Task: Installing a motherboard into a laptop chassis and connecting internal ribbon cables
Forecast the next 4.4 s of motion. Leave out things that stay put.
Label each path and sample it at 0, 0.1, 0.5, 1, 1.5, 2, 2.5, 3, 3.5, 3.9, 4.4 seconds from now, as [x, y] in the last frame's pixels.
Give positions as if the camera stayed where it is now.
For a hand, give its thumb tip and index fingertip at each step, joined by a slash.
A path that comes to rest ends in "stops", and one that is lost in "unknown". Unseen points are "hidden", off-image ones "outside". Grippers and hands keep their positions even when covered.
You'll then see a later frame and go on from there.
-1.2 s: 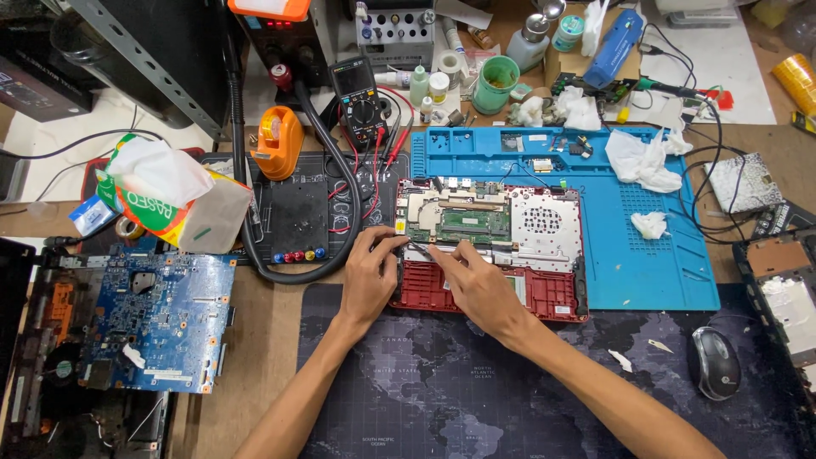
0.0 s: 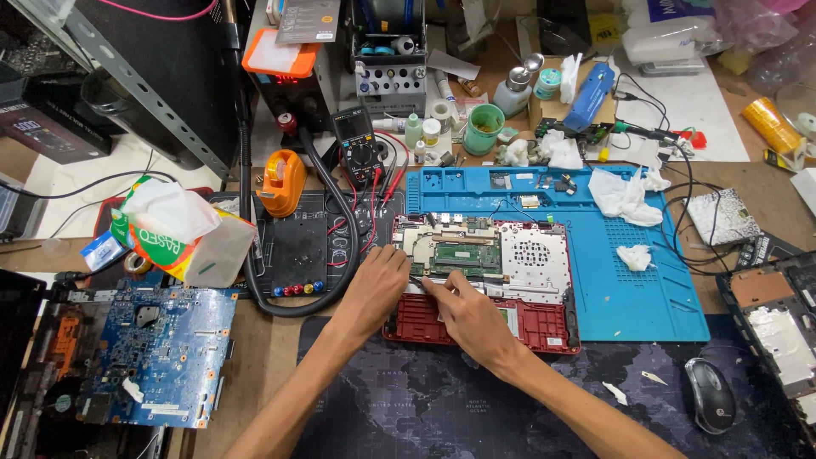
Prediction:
metal tweezers: hidden hidden hidden hidden [492, 257] [559, 248] [575, 249] [581, 251] [538, 273] [527, 266] [534, 269]
left hand: [397, 270]/[401, 274] [396, 271]/[402, 275] [396, 273]/[403, 278] [402, 283]/[407, 270] [402, 270]/[399, 247] [391, 258]/[396, 233] [389, 273]/[399, 243] [392, 266]/[399, 241] [404, 260]/[402, 233] [403, 259]/[410, 235] [404, 268]/[399, 237]
right hand: [441, 297]/[421, 284] [441, 297]/[422, 285] [441, 295]/[426, 284] [459, 291]/[447, 274] [500, 270]/[489, 260] [560, 259]/[564, 268] [579, 257]/[571, 271] [586, 254]/[586, 256] [529, 280]/[523, 272] [527, 278]/[516, 258] [527, 279]/[518, 261]

